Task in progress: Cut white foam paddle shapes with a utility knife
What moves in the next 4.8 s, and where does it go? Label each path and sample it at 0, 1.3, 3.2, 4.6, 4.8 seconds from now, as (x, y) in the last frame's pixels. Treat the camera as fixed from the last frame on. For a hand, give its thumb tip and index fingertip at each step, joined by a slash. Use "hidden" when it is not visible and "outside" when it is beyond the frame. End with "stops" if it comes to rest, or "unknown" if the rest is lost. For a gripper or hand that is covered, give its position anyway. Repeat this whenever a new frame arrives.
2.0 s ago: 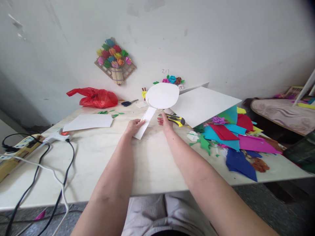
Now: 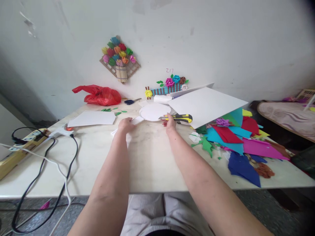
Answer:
white foam paddle: (147, 115) (142, 123) stops
yellow and black utility knife: (179, 118) (161, 119) (155, 121) stops
left hand: (135, 127)/(134, 121) (140, 128)/(140, 123) (140, 127)/(142, 123) (141, 128)/(141, 123) (142, 129)/(141, 123)
right hand: (168, 114)/(165, 116) (146, 120)/(146, 119) (143, 124)/(144, 123) stops

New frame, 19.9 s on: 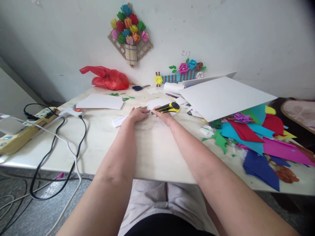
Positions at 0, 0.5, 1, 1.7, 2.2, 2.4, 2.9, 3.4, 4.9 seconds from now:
yellow and black utility knife: (167, 108) (167, 109) (171, 107) (173, 107) (172, 107) (173, 107) (172, 107) (179, 105) (176, 105)
left hand: (147, 116)/(150, 111) (147, 116)/(150, 111) (150, 115)/(149, 110) (152, 116)/(145, 105) (152, 117)/(147, 106) (148, 110)/(145, 103) (148, 114)/(143, 106) (155, 116)/(150, 105) (152, 113)/(154, 110)
right hand: (152, 111)/(153, 111) (152, 111)/(152, 111) (155, 107)/(156, 108) (156, 105)/(157, 107) (156, 106)/(156, 107) (157, 106)/(157, 107) (157, 104)/(157, 106) (163, 100)/(163, 103) (158, 110)/(160, 111)

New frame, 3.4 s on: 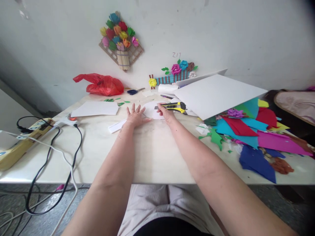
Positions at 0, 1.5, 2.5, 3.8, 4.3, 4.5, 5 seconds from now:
yellow and black utility knife: (173, 106) (170, 106) (178, 105) (180, 106) (183, 107) stops
left hand: (151, 118)/(146, 108) (148, 116)/(150, 113) (153, 120)/(155, 115) (155, 111)/(150, 114) (148, 107)/(144, 111) (157, 111)/(152, 118) (143, 107)/(143, 111)
right hand: (157, 103)/(158, 105) (153, 112)/(155, 113) (162, 108)/(161, 108) (162, 105)/(162, 107) (167, 101)/(167, 104) stops

